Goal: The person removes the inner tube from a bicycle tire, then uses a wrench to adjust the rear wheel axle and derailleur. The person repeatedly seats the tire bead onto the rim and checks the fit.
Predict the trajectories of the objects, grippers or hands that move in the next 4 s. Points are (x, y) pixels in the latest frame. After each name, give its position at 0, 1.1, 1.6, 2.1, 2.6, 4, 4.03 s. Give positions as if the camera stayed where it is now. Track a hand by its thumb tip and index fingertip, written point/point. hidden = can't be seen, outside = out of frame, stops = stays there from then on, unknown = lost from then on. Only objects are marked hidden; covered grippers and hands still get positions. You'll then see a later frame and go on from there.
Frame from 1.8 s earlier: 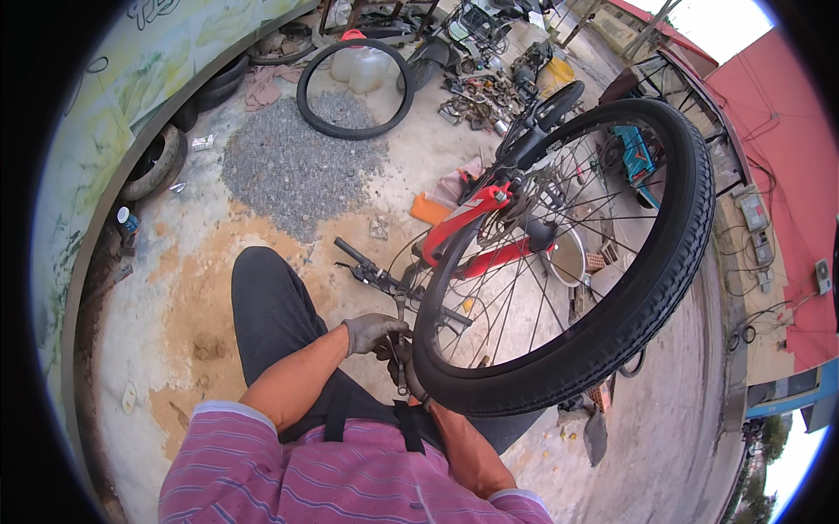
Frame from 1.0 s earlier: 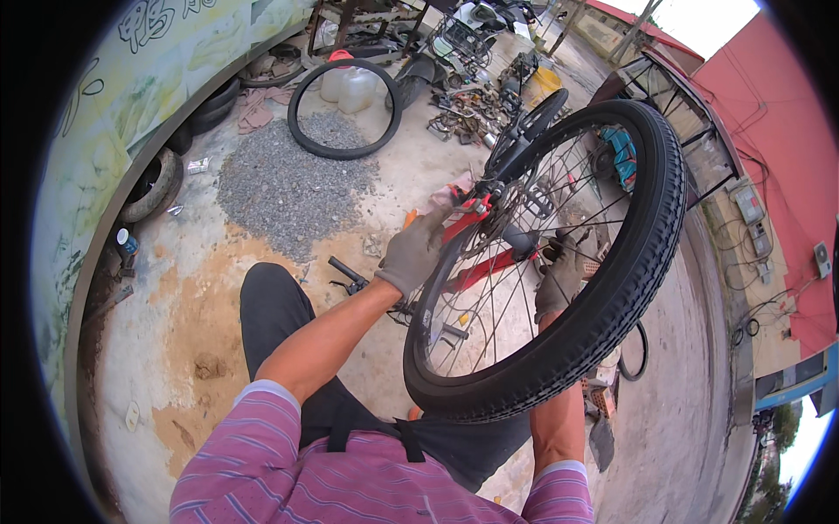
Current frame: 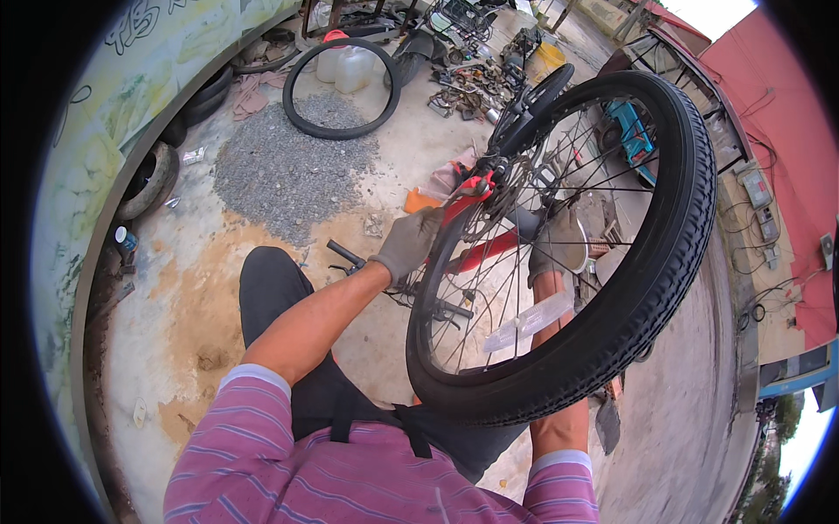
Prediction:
dark offset ring wrench: (454, 199) (492, 140) (465, 161) (464, 152) (467, 156) stops
left hand: (440, 214)/(434, 221) (521, 102)/(515, 110) (486, 137)/(480, 147) (481, 184)/(482, 185) stops

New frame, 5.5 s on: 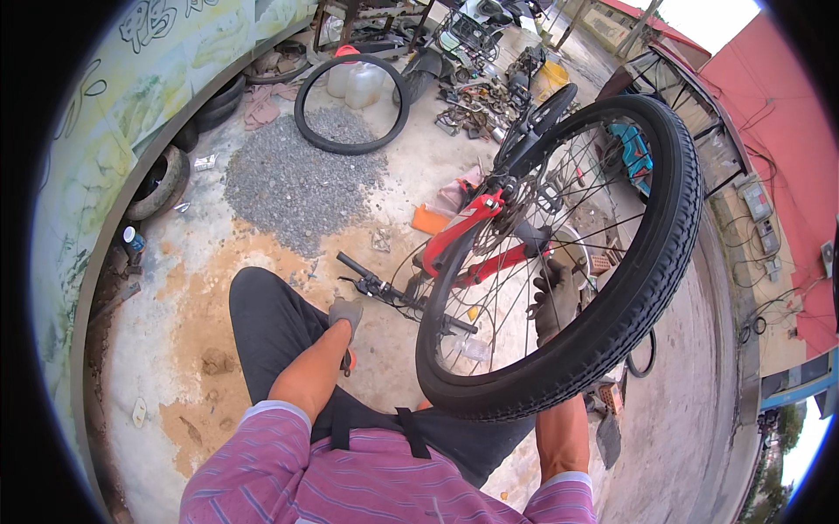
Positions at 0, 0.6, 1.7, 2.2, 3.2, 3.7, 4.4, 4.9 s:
shiny silver wrench: hidden (390, 377) (519, 163) (516, 171) (518, 173) (514, 177) (517, 187) (522, 191)
left hand: (355, 299)/(343, 301) (403, 385)/(403, 372) (561, 128)/(534, 141) (554, 146)/(529, 154) (557, 143)/(532, 153) (546, 149)/(525, 161) (556, 156)/(534, 161) (572, 185)/(552, 170)
right hand: (561, 271)/(548, 265) (393, 396)/(397, 399) (551, 210)/(548, 199) (553, 221)/(544, 211) (558, 216)/(546, 211) stops

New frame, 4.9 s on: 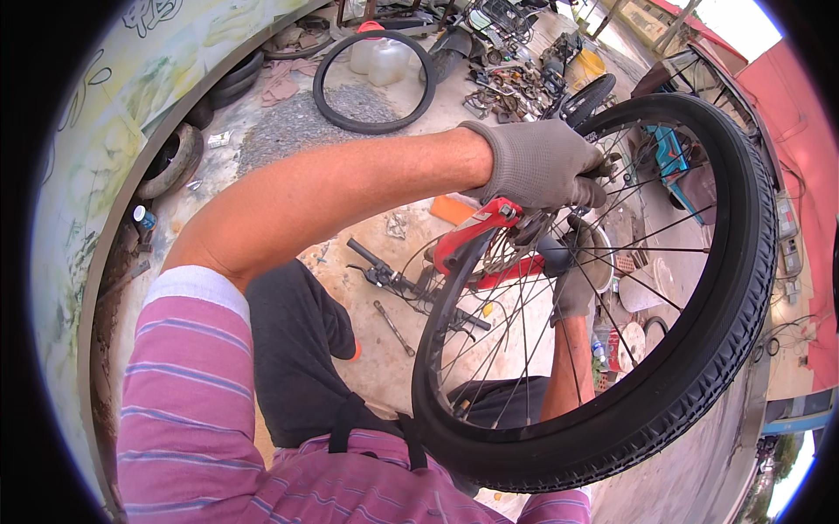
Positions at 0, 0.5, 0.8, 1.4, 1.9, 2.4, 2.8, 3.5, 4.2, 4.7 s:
shiny silver wrench: (548, 197) (554, 203) (559, 208) hidden hidden hidden (511, 236) (485, 261) (497, 177) (484, 199)
left hand: (608, 199)/(585, 176) (587, 217)/(567, 188) (603, 199)/(571, 173) (647, 138)/(627, 177) (649, 135)/(632, 168) (648, 209)/(634, 222) (501, 318)/(525, 292) (475, 294)/(478, 259) (501, 212)/(502, 206) (464, 220)/(468, 215)
right hand: (588, 224)/(573, 218) (581, 231)/(572, 222) (585, 226)/(568, 220) (586, 229)/(573, 221) (588, 231)/(573, 223) (590, 244)/(588, 232) (588, 231)/(567, 225) (583, 228)/(567, 219) stops

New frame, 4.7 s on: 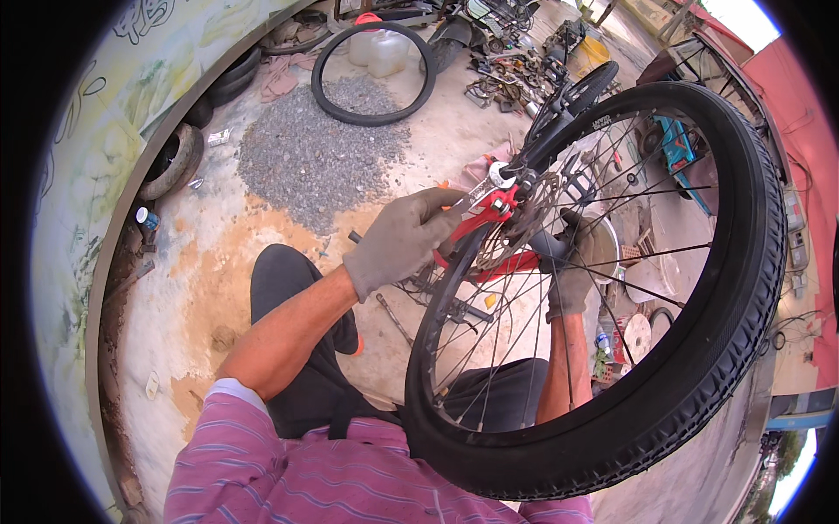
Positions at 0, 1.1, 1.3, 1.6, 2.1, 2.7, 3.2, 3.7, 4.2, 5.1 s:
shiny silver wrench: (477, 194) (534, 180) (534, 178) (535, 179) (540, 181) (540, 184) hidden hidden hidden hidden
left hand: (456, 216)/(462, 210) (572, 162)/(548, 168) (582, 151)/(560, 164) (581, 158)/(559, 172) (638, 118)/(632, 151) (615, 115)/(611, 148) (596, 114)/(593, 145) (625, 103)/(608, 149) (644, 131)/(624, 160) (548, 289)/(552, 291)

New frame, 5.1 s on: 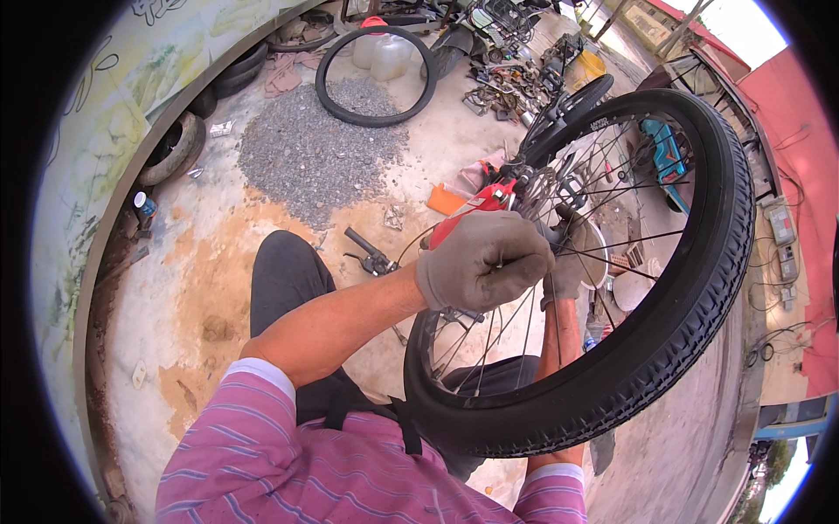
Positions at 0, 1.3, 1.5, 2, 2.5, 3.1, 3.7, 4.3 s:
left hand: (544, 265)/(547, 267) (431, 461)/(476, 390) (441, 467)/(490, 391) (407, 226)/(478, 258) (560, 93)/(577, 151) (595, 95)/(593, 138) (592, 88)/(591, 136) (619, 97)/(608, 140)

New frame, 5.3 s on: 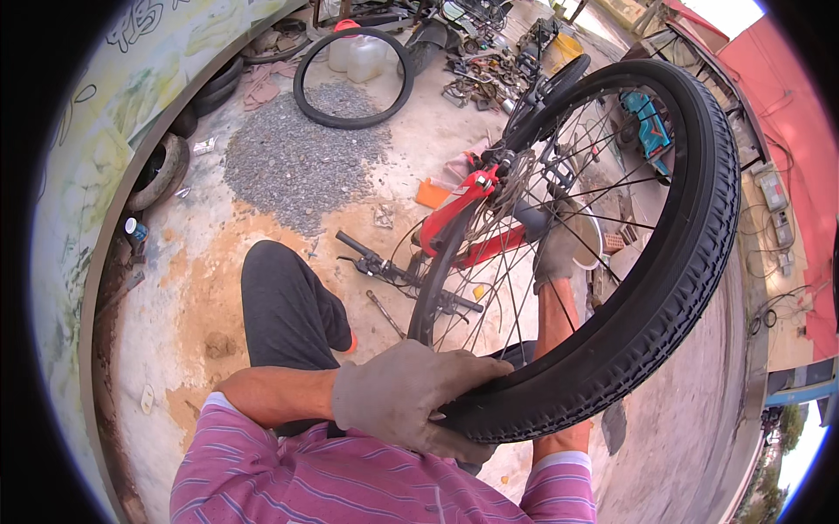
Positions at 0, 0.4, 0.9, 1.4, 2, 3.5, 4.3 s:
dark offset ring wrench: (385, 314) (385, 314) (385, 314) (385, 314) (385, 314) (388, 308) (396, 300)
left hand: (479, 459)/(506, 369) (471, 458)/(505, 373) (410, 375)/(421, 334) (370, 253)/(377, 266) (362, 295)/(358, 292) (386, 313)/(385, 309) (389, 317)/(386, 314)
right hand: (553, 207)/(547, 192) (550, 208)/(544, 197) (558, 202)/(550, 193) (561, 208)/(555, 191) (572, 219)/(576, 202) (585, 225)/(586, 212) (566, 226)/(570, 209)

